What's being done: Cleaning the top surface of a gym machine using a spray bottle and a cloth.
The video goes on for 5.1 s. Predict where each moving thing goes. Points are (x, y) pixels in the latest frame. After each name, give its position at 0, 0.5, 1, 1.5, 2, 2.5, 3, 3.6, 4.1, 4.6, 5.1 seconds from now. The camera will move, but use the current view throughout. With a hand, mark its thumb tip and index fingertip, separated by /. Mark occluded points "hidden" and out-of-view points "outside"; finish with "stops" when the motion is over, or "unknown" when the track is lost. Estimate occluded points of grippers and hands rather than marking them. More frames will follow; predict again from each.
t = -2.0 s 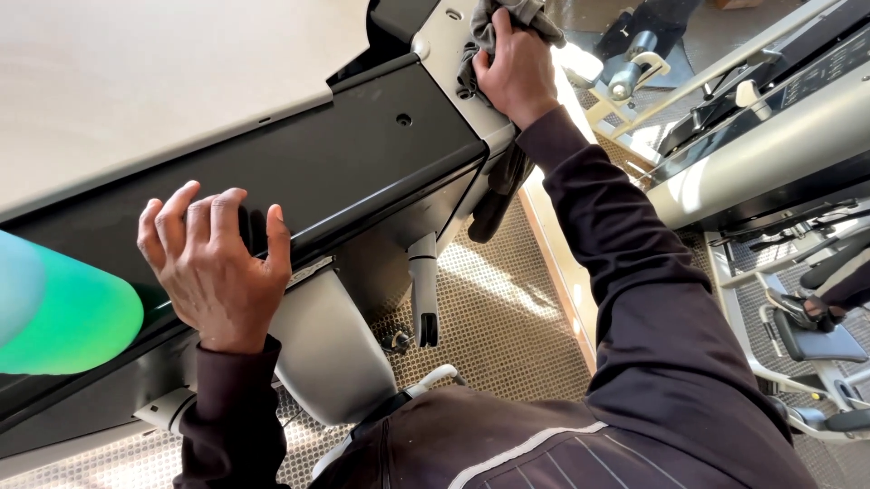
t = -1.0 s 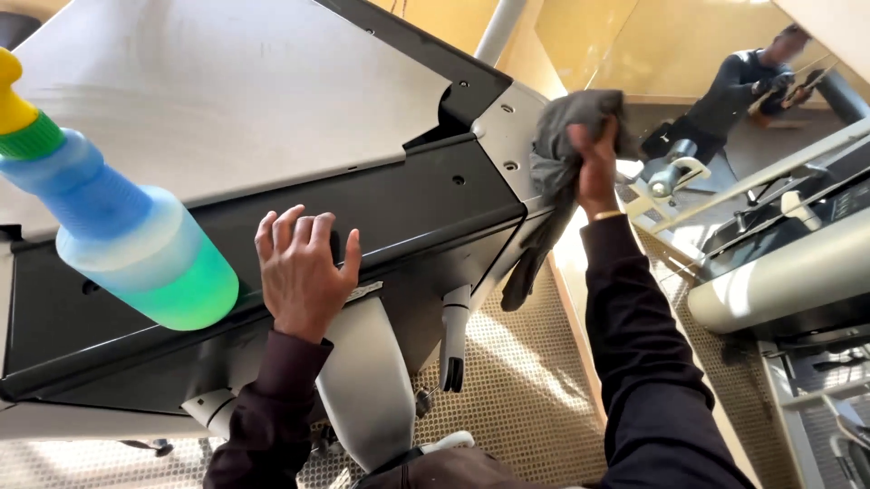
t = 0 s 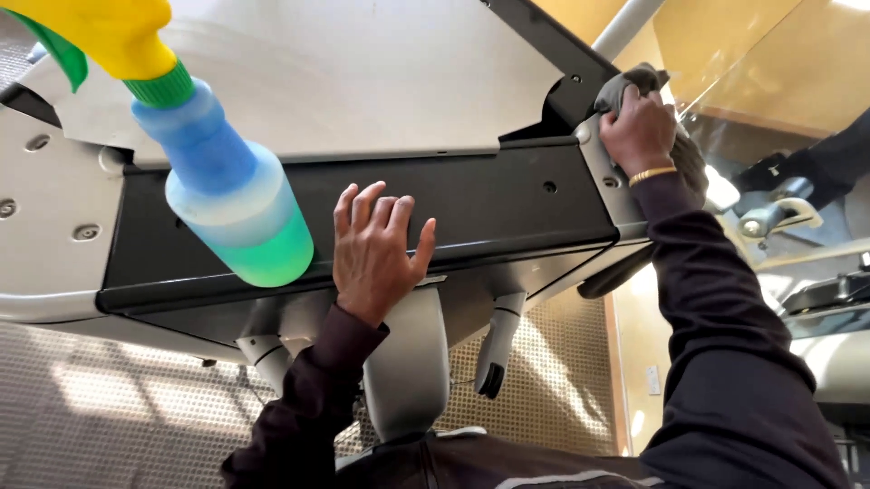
dark grey cloth: (646, 109) (638, 105) (634, 103) (630, 98) (617, 160) (587, 199) (614, 150) (599, 123) (608, 147) (503, 291) (528, 417)
left hand: (431, 221)/(409, 206) (432, 220)/(409, 208) (433, 220)/(408, 206) (429, 217)/(406, 206) (437, 218)/(410, 202) (435, 233)/(411, 183) (444, 222)/(416, 192) (443, 218)/(412, 199) (439, 221)/(418, 204) (452, 231)/(420, 199) (508, 394)/(560, 368)
right hand: (613, 113)/(626, 105) (627, 115)/(636, 99) (631, 108)/(635, 82) (628, 88)/(624, 97) (564, 142)/(557, 124) (475, 224)/(477, 197) (589, 149)/(568, 122) (592, 130)/(590, 130) (591, 149)/(589, 137) (512, 299)/(502, 292) (580, 367)/(542, 341)

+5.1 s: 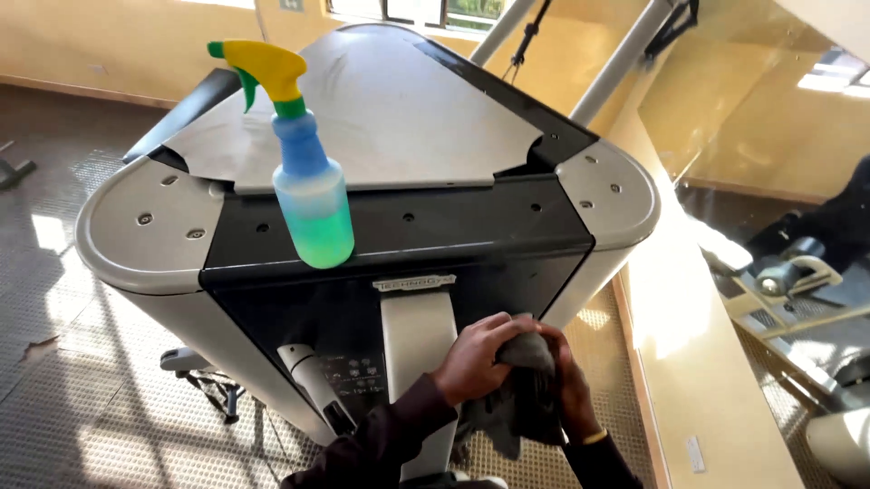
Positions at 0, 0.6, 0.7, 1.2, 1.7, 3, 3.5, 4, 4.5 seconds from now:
spray bottle with yellow trigger: (304, 170) (304, 170) (304, 170) (304, 170) (301, 174) (259, 184) (262, 179) stops
dark grey cloth: (523, 387) (624, 351) (673, 345) (502, 223) (601, 221) (616, 216) (599, 177) (596, 194) (581, 223)
left hand: (503, 359)/(541, 329) (459, 331)/(459, 289) (432, 321)/(432, 291) (338, 234)/(224, 188) (359, 249)/(254, 190) (298, 243)/(223, 199) (287, 240)/(220, 195) (330, 248)/(232, 181) (326, 238)/(234, 196)
right hand: (566, 347)/(535, 332) (725, 332)/(713, 319) (780, 313)/(766, 286) (467, 262)/(463, 229) (588, 202)/(599, 195) (611, 197)/(622, 154) (584, 147)/(576, 123) (594, 175)/(579, 155) (534, 221)/(525, 205)

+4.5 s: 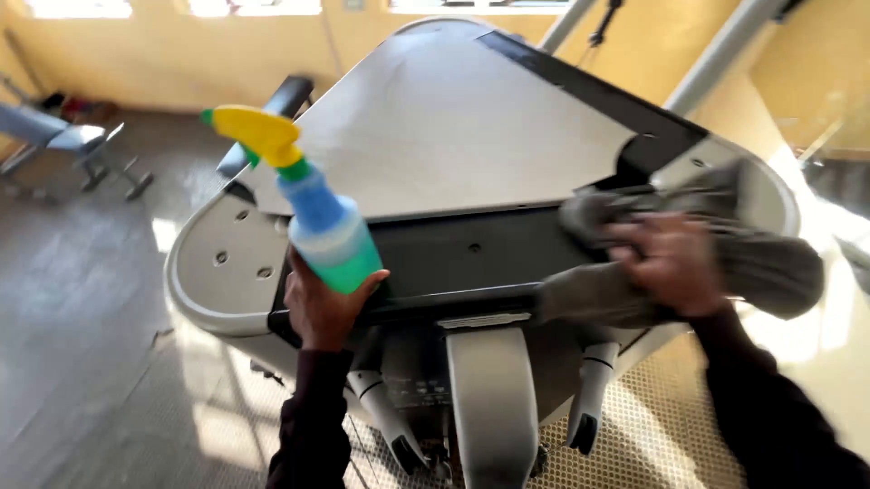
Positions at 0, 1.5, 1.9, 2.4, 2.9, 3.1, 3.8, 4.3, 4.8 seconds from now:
spray bottle with yellow trigger: (321, 217) (293, 223) (289, 224) (282, 230) (299, 226) (303, 223) (306, 223) (312, 240) (305, 248)
dark grey cloth: (680, 251) (745, 247) (562, 251) (738, 235) (707, 186) (699, 204) (634, 247) (570, 172) (413, 109)
left hand: (383, 274)/(293, 237) (355, 264)/(273, 255) (353, 263)/(270, 258) (341, 266)/(258, 268) (361, 267)/(284, 257) (365, 266)/(279, 251) (367, 270)/(286, 252) (372, 279)/(289, 259) (367, 281)/(279, 265)
right hand: (617, 248)/(606, 228) (726, 218)/(722, 199) (516, 287)/(496, 268) (730, 215)/(716, 186) (663, 150)/(661, 128) (667, 191)/(666, 162) (623, 198)/(622, 186) (499, 177)/(481, 160) (390, 128)/(375, 129)

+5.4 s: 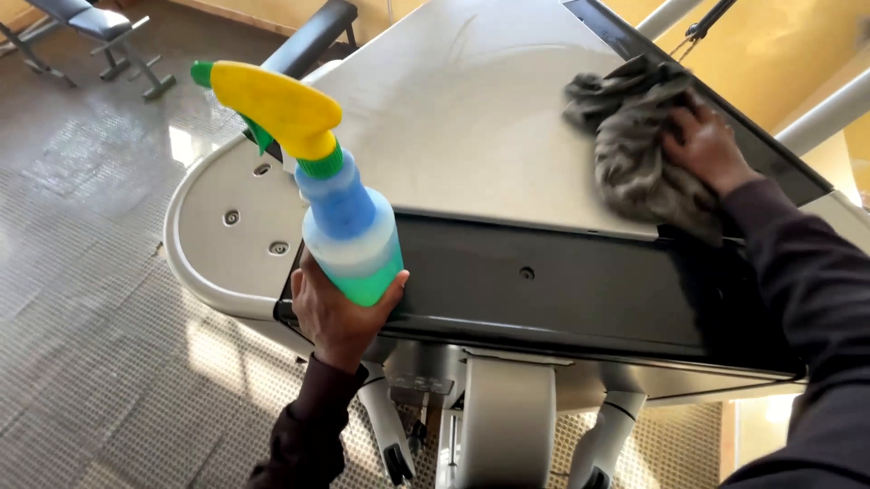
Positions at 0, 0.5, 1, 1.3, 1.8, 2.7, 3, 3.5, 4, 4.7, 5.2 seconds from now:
spray bottle with yellow trigger: (345, 220) (335, 213) (341, 223) (343, 228) (335, 208) (200, 216) (201, 215) (208, 220) (211, 213) (199, 196) (207, 215)
dark grey cloth: (639, 143) (453, 177) (647, 171) (557, 75) (427, 155) (562, 293) (562, 293) (562, 293) (562, 293) (621, 325) (626, 172)
light grey triangular cover panel: (503, 122) (503, 122) (503, 122) (503, 122) (503, 122) (503, 122) (503, 122) (464, 113) (448, 139) stops
left hand: (405, 280)/(308, 239) (394, 279)/(298, 237) (392, 285)/(302, 246) (396, 280)/(302, 239) (389, 273)/(298, 232) (286, 259)/(205, 255) (286, 256)/(198, 252) (293, 259)/(194, 253) (289, 252)/(201, 250) (285, 251)/(197, 244) (296, 258)/(192, 252)
right hand: (652, 140)/(661, 120) (468, 179)/(448, 161) (657, 138)/(637, 112) (521, 33)/(541, 33) (381, 182)/(366, 165) (556, 214)/(544, 206) (351, 128)/(341, 109) (285, 123)/(305, 109) (358, 136)/(351, 115) (677, 326)/(686, 300) (608, 159)/(622, 119)

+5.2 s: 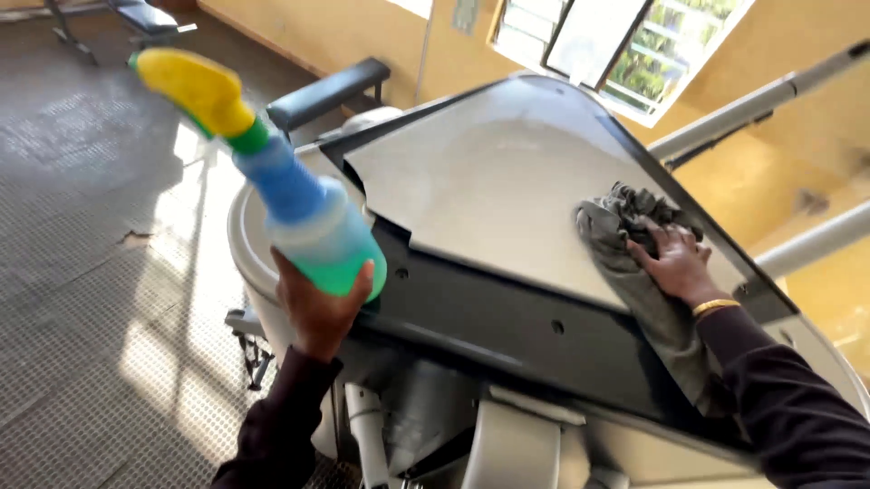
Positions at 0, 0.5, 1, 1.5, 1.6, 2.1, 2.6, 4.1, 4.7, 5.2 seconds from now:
spray bottle with yellow trigger: (302, 206) (283, 223) (299, 197) (312, 208) (310, 204) (286, 219) (300, 182) (295, 189) (313, 208) (188, 349)
dark grey cloth: (642, 258) (498, 136) (489, 271) (648, 242) (635, 215) (486, 133) (426, 227) (435, 231) (669, 242) (548, 209)
left hand: (369, 263)/(274, 236) (367, 280)/(275, 243) (365, 258)/(278, 227) (369, 266)/(293, 234) (369, 266)/(287, 233) (361, 275)/(287, 237) (362, 248)/(292, 225) (351, 251)/(259, 212) (362, 264)/(273, 225) (317, 383)/(318, 355)
right hand: (632, 243)/(645, 214) (483, 135)/(493, 119) (505, 289)/(504, 255) (636, 231)/(649, 212) (620, 206)/(635, 193) (466, 127)/(475, 116) (429, 244)/(423, 213) (447, 247)/(431, 215) (668, 230)/(672, 221) unknown

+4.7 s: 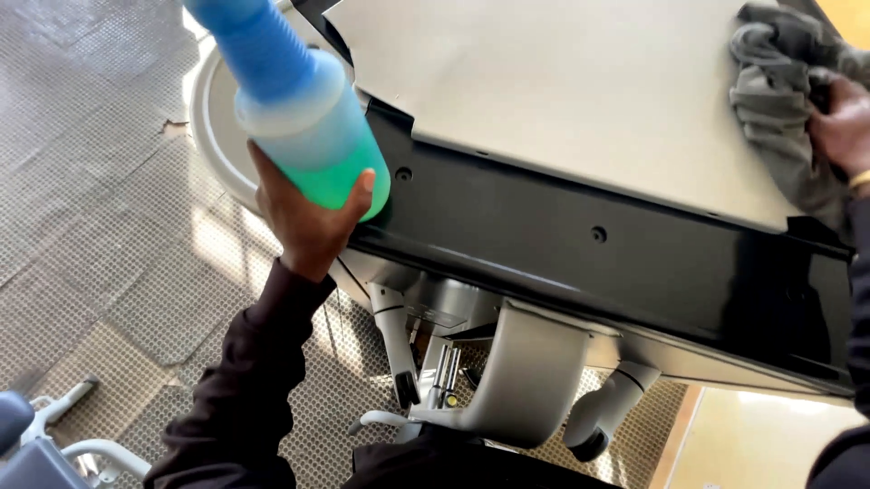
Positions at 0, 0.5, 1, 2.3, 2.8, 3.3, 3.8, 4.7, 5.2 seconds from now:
spray bottle with yellow trigger: (292, 106) (209, 266) (240, 81) (252, 98) (269, 67) (264, 75) (252, 80) (260, 56) (262, 54)
dark grey cloth: (788, 109) (618, 73) (422, 31) outside (467, 98) (442, 110) (442, 110) (473, 80) (666, 67)
light grey triangular cover panel: (557, 82) (557, 82) (557, 82) (557, 82) (557, 82) (557, 82) (611, 36) (628, 29) (628, 29)
left hand: (366, 175)/(247, 134) (346, 290)/(341, 266) (342, 151)/(229, 111) (350, 169)/(252, 128) (357, 153)/(241, 109) (361, 155)/(232, 112) (355, 159)/(224, 117) (348, 145)/(241, 112) (342, 153)/(248, 121)

